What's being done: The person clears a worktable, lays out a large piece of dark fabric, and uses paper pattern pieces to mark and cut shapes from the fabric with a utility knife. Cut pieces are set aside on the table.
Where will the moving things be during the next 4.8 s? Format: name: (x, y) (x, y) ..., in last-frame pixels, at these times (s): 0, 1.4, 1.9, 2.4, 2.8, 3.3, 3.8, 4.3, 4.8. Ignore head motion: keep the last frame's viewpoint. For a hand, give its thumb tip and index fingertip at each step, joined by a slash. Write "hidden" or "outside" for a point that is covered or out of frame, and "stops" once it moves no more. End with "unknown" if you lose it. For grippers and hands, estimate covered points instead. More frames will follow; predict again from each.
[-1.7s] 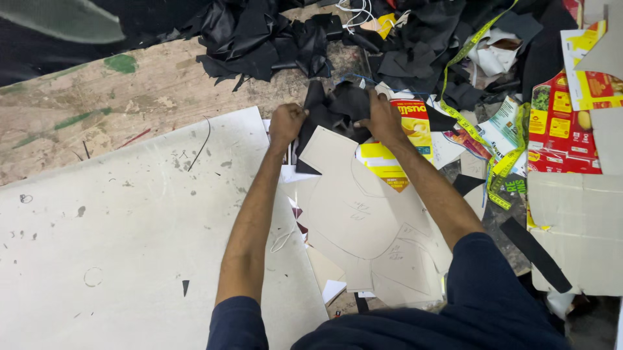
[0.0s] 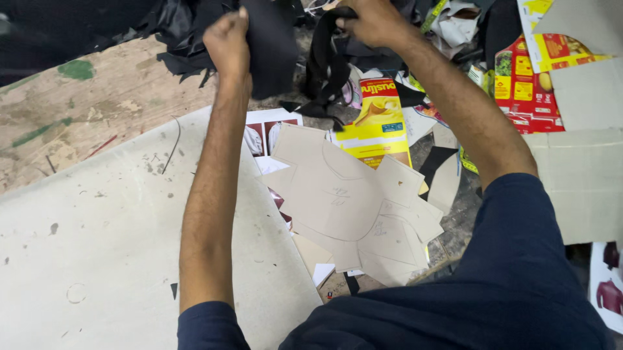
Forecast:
black fabric offcut: (271, 47) (255, 114) (259, 100) (192, 44) outside (236, 75) (290, 99) (299, 75) (302, 81)
bunch of black fabric scraps: hidden (317, 87) (309, 83) (305, 86) (359, 316) (401, 208) (336, 89) (385, 42) outside
white string: hidden (185, 221) (186, 186) stops
left hand: outside/(250, 7) (186, 222)/(185, 213) (252, 92)/(230, 77) (148, 46)/(148, 40) outside (203, 58)/(206, 61) (281, 94)/(272, 85) (301, 76)/(264, 59) (317, 191)/(306, 166)

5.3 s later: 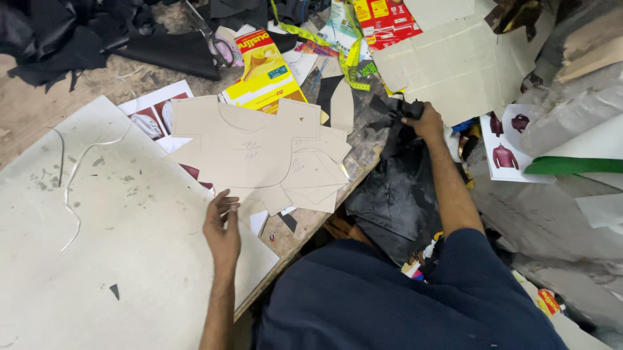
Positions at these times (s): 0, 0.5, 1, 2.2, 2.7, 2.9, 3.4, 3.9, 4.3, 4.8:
bunch of black fabric scraps: (399, 117) (389, 115) (331, 103) (160, 309) outside hidden hidden hidden hidden hidden
left hand: (233, 207)/(228, 193) (236, 231)/(227, 216) (247, 241)/(239, 226) (180, 294)/(135, 313) outside outside outside outside outside outside
right hand: (396, 119)/(411, 107) (388, 116)/(402, 93) (334, 90)/(316, 76) (177, 294)/(140, 300) outside outside outside outside outside outside

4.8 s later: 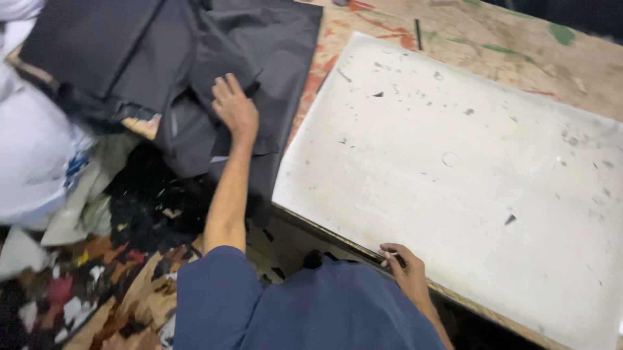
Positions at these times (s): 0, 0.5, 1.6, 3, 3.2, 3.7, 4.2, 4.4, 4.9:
large dark fabric sheet: (219, 78) (269, 67) (352, 124) (360, 150) (333, 174) (361, 141) (365, 147) (367, 152) (358, 149)
left hand: (245, 93)/(224, 66) (294, 22)/(268, 4) (388, 228)/(392, 219) (334, 96)/(339, 77) (335, 85)/(339, 65) (345, 81)/(347, 60) (364, 83)/(369, 62) (394, 123)/(395, 94) (332, 133)/(320, 109)
right hand: (387, 256)/(383, 248) (397, 275)/(405, 259) (597, 172)/(593, 149) outside outside/(615, 336) outside (587, 270)/(600, 259) (572, 296)/(597, 291) (573, 304)/(586, 307)

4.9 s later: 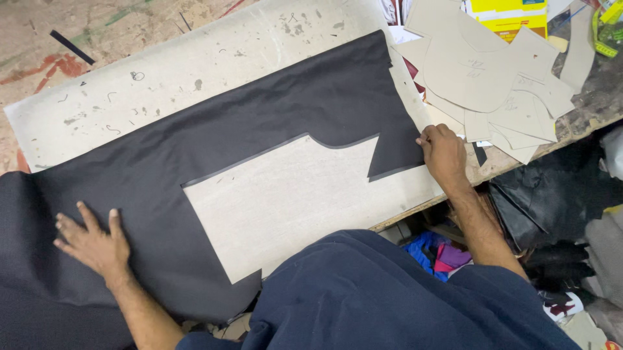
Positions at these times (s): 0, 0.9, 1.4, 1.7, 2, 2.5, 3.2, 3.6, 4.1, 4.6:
large dark fabric sheet: (146, 209) (150, 211) (150, 206) (150, 204) (149, 205) (149, 205) (147, 198) (131, 193) stops
stack of cardboard pattern pieces: (487, 83) (487, 83) (487, 83) (487, 83) (487, 83) (487, 83) (487, 83) (487, 83) (487, 83) (492, 68)
left hand: (119, 208)/(81, 200) (77, 291)/(48, 299) (73, 294)/(40, 302) (74, 294)/(35, 304) (102, 248)/(65, 255) (355, 106)/(356, 75) (342, 48)/(338, 43) (341, 59)/(333, 33) (376, 123)/(358, 84) (468, 115)/(451, 60)
right hand: (416, 142)/(425, 136) (421, 143)/(430, 136) (425, 145)/(432, 141) (427, 144)/(433, 140) (405, 150)/(406, 127) (342, 155)/(350, 115) (388, 167)/(384, 148) (392, 167)/(385, 152) (462, 114)/(470, 70) (479, 75)/(484, 56)

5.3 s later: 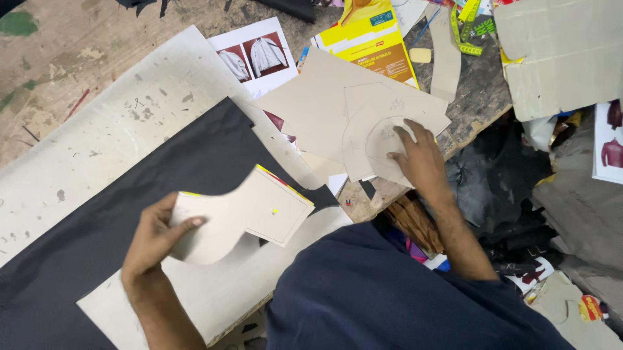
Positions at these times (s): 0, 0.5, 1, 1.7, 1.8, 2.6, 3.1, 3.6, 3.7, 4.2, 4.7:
small notched cardboard pattern piece: (243, 212) (231, 168) (225, 164) (229, 163) (226, 165) (233, 152) (236, 144) (234, 133) stops
stack of cardboard pattern pieces: (360, 117) (364, 117) (366, 92) (339, 47) stops
light blue utility knife: hidden hidden hidden (427, 97) (427, 97) (439, 100) (388, 151) (276, 169) (274, 169) (284, 167) (283, 169)
left hand: (203, 218)/(200, 199) (220, 163)/(199, 129) (283, 175)/(276, 155) (250, 187)/(249, 171) (238, 183)/(236, 168) (251, 173)/(218, 149) (230, 179)/(213, 149) (219, 171)/(194, 134) (215, 170)/(192, 133) (220, 166)/(196, 134) (208, 179)/(176, 144)
right hand: (383, 161)/(388, 129) (413, 170)/(447, 148) (433, 118)/(426, 110) (420, 147)/(438, 121) (434, 134)/(439, 115) (436, 112)/(446, 103) (379, 151)/(384, 136) (273, 175)/(272, 157) (272, 175)/(269, 157) (278, 171)/(276, 157) (277, 172)/(272, 156)

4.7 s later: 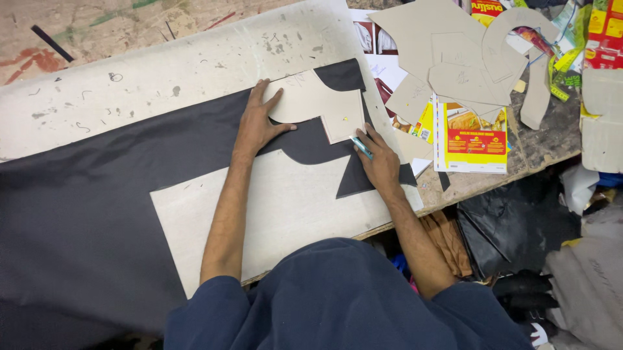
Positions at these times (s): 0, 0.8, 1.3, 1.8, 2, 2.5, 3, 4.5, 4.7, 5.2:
small notched cardboard pattern piece: (317, 102) (310, 98) (297, 104) (310, 104) stops
light blue utility knife: (361, 147) (351, 121) (347, 100) (351, 85) (350, 84) (349, 88) (323, 104) (324, 95) stops
left hand: (296, 131)/(282, 91) (313, 126)/(289, 88) (323, 106)/(332, 103) (311, 157)/(298, 123) (302, 165)/(293, 128) (301, 166)/(291, 133) (301, 167)/(291, 134) stops
right hand: (356, 147)/(358, 131) (340, 131)/(335, 127) (330, 100)/(341, 72) (340, 88)/(345, 65) (341, 89)/(345, 68) (343, 93)/(346, 71) (318, 112)/(329, 80) (310, 112)/(328, 69) stops

